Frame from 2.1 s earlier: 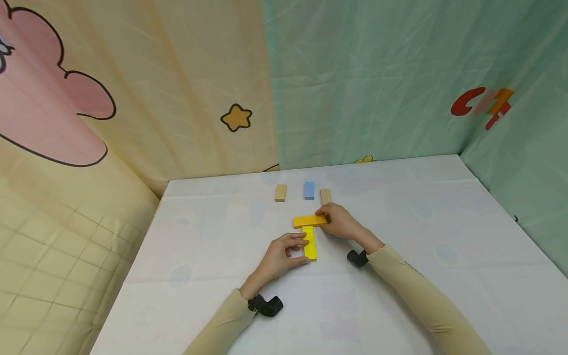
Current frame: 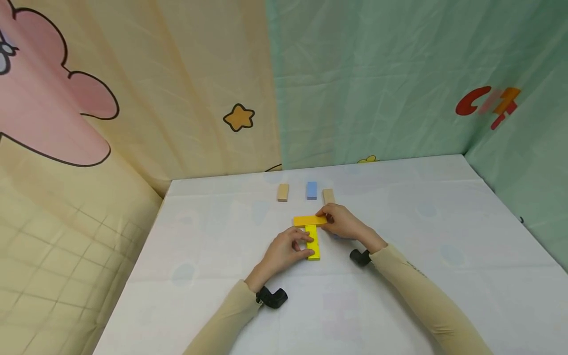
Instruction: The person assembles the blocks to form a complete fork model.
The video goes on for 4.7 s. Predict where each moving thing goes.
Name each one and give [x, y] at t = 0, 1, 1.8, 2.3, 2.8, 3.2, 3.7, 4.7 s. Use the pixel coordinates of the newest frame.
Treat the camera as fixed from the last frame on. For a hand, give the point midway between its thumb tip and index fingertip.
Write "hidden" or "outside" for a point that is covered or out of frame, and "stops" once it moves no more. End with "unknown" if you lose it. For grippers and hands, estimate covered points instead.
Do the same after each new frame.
longer blue block: hidden hidden [344, 234] [343, 242] [342, 246] [343, 250] [340, 258] [332, 269]
right hand: [318, 223] [317, 221] [341, 237] [342, 245] [337, 248] [342, 253] [339, 262] [334, 276]

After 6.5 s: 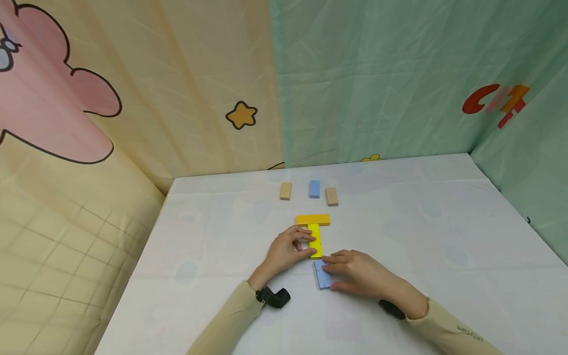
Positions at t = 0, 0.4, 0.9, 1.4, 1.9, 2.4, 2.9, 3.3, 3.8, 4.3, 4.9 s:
right hand: [325, 280] [323, 279] [322, 279] [321, 278] [320, 278] [323, 276] [326, 271] [327, 270] [327, 269] [326, 265] [334, 228]

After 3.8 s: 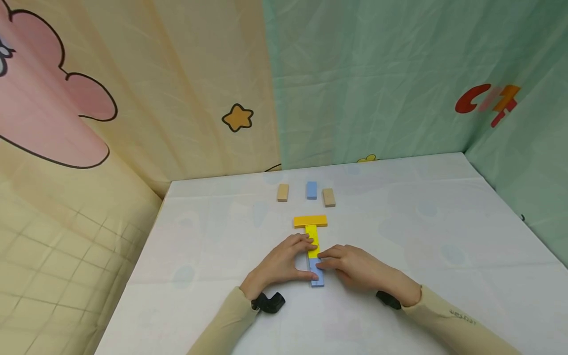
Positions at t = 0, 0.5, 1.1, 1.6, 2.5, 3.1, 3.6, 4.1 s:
right hand: [324, 270] [324, 266] [332, 228] [333, 208] [330, 207] [331, 207] [329, 202] [327, 201]

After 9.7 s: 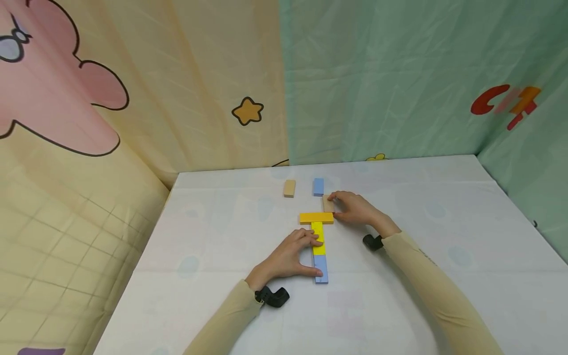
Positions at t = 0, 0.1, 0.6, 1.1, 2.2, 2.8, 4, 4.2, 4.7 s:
short blue block: [318, 186] [318, 186] [318, 186] [318, 186] [316, 190] [316, 197] [315, 201] stops
right hand: [330, 209] [331, 209] [334, 207] [325, 193] [315, 191] [315, 195] [317, 203] stops

